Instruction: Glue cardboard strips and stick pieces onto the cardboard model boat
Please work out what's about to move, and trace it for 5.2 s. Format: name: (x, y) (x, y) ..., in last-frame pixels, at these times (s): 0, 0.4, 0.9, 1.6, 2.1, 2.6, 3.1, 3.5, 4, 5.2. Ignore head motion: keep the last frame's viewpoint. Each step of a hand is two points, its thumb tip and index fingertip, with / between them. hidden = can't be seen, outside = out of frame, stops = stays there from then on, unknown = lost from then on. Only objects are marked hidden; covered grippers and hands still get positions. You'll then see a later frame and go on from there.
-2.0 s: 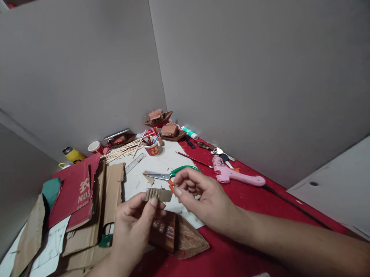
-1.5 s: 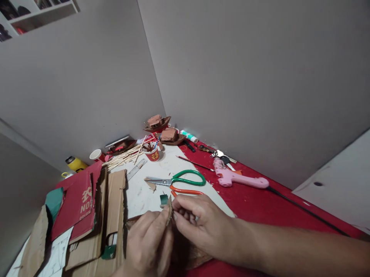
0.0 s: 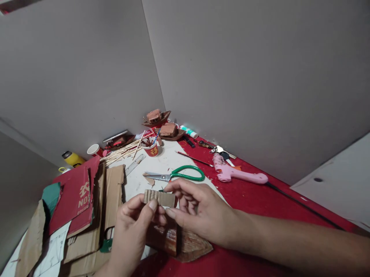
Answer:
corrugated cardboard strip: (160, 199) (167, 203) (158, 197) (165, 202) (166, 202) (167, 202) (156, 203) (155, 202) stops
left hand: (157, 200)/(162, 211) (165, 210)/(167, 224) (158, 198)/(159, 198) (158, 215)/(166, 205) (158, 216)/(168, 205) (160, 219)/(170, 204) (160, 204)/(162, 200) (161, 200)/(159, 193) (163, 205)/(153, 192) (162, 203)/(156, 193)
right hand: (168, 211)/(165, 197) (173, 207)/(179, 217) (166, 203)/(171, 201) (165, 204)/(169, 214) (165, 207)/(171, 214) (167, 209)/(174, 213) (166, 199)/(175, 206) (164, 210)/(172, 208) (166, 203)/(172, 206) (177, 216)/(173, 221)

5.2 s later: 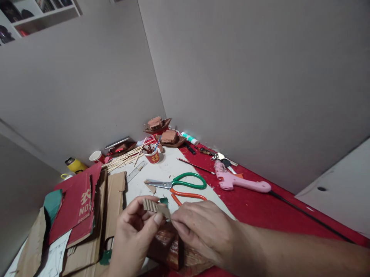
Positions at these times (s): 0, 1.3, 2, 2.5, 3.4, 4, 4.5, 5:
corrugated cardboard strip: (157, 209) (159, 212) (163, 219) (161, 214) (160, 215) (160, 217) (160, 217) (163, 216)
left hand: (164, 212)/(158, 201) (164, 215)/(162, 205) (164, 219)/(168, 206) (165, 216)/(164, 202) (165, 218)/(163, 204) (165, 223)/(164, 207) (164, 224)/(163, 208) (171, 222)/(169, 209)
right hand: (179, 225)/(175, 231) (181, 231)/(184, 243) (178, 230)/(184, 241) (179, 235)/(183, 248) (180, 236)/(179, 248) (180, 238)/(184, 242) (175, 238)/(180, 237) (178, 235)/(181, 245)

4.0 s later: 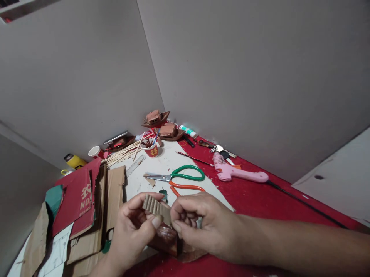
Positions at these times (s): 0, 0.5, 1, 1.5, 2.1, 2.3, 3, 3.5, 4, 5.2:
corrugated cardboard strip: (157, 209) (157, 208) (161, 207) (160, 207) (161, 208) (160, 210) (158, 213) (166, 220) (170, 234) (170, 200)
left hand: (162, 214)/(161, 199) (161, 215)/(161, 200) (168, 214)/(167, 200) (168, 214)/(167, 201) (166, 215)/(166, 200) (166, 220)/(166, 203) (163, 221)/(164, 204) (172, 224)/(179, 210) (178, 242)/(185, 211) (166, 217)/(174, 215)
right hand: (177, 228)/(181, 232) (173, 228)/(177, 227) (175, 225)/(178, 235) (174, 225)/(177, 234) (177, 228)/(184, 238) (177, 229)/(183, 235) (174, 234)/(177, 235) (182, 238)/(189, 247) (181, 218)/(188, 231) (173, 214)/(177, 225)

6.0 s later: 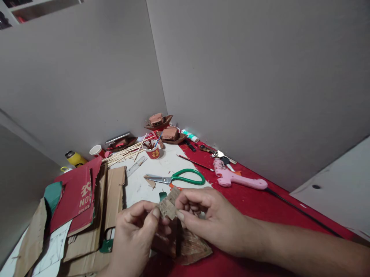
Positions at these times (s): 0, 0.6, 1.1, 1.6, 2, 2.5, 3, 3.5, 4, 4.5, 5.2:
corrugated cardboard strip: (168, 205) (149, 182) (170, 197) (167, 220) (173, 216) (173, 218) (163, 227) (155, 234) (160, 238) (161, 234) (159, 230)
brown cardboard model boat: (172, 239) (172, 239) (172, 239) (172, 239) (162, 242) (160, 217) (156, 215) (156, 211) stops
left hand: (160, 206)/(165, 220) (143, 189)/(144, 193) (167, 206)/(167, 214) (163, 220)/(160, 208) (134, 258)/(131, 235) (140, 240)/(142, 216) (138, 239)/(138, 220) (152, 238)/(143, 241) (151, 238)/(152, 249) (152, 242)/(157, 254) (146, 268)/(155, 240)
right hand: (179, 215)/(182, 220) (182, 193)/(190, 201) (170, 191)/(175, 200) (168, 217)/(175, 214) (181, 216)/(185, 217) (179, 218)/(177, 221) (172, 222)/(163, 223) (165, 229)/(171, 237) (169, 240)/(174, 247) (164, 228)/(177, 233) (162, 228)/(177, 240)

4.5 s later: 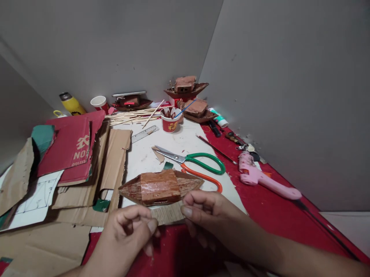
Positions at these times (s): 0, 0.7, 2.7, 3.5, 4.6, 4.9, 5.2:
corrugated cardboard strip: (168, 213) (165, 208) (201, 168) (199, 198) (142, 159) (135, 157) (126, 155)
green and orange scissors: (184, 160) (184, 160) (184, 160) (184, 160) (181, 159) (188, 156) (211, 153)
left hand: (155, 220)/(158, 230) (144, 241)/(157, 215) unknown
right hand: (177, 211)/(188, 217) (173, 210)/(185, 223) (218, 176)/(218, 186) (230, 197)/(226, 214) (210, 175)/(197, 169) (210, 166)/(209, 164) (216, 174)/(210, 159)

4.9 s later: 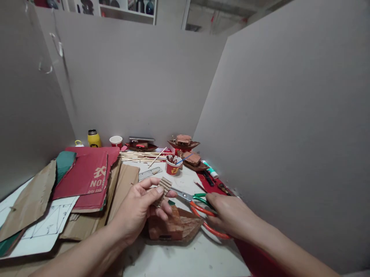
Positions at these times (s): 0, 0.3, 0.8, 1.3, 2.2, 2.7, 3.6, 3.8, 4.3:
corrugated cardboard strip: (162, 189) (159, 185) (162, 185) (167, 191) (167, 192) (164, 187) (155, 177) (139, 170) (145, 195)
green and orange scissors: (192, 199) (212, 198) (203, 216) (203, 220) (205, 224) (207, 204) (205, 205) (201, 210) (204, 205)
left hand: (168, 186)/(165, 186) (163, 181)/(162, 186) (166, 182)/(162, 188) (170, 191)/(165, 196) (175, 193)/(168, 200) (168, 185)/(169, 189) (158, 178)/(155, 177) (142, 167)/(138, 165) (140, 181)/(144, 179)
right hand: (212, 213)/(211, 211) (219, 218)/(212, 205) (213, 244)/(207, 231) (211, 254)/(217, 242) (206, 239)/(217, 246) (207, 216)/(213, 225) (207, 217)/(208, 220) (206, 221)/(207, 222) (210, 215)/(218, 216)

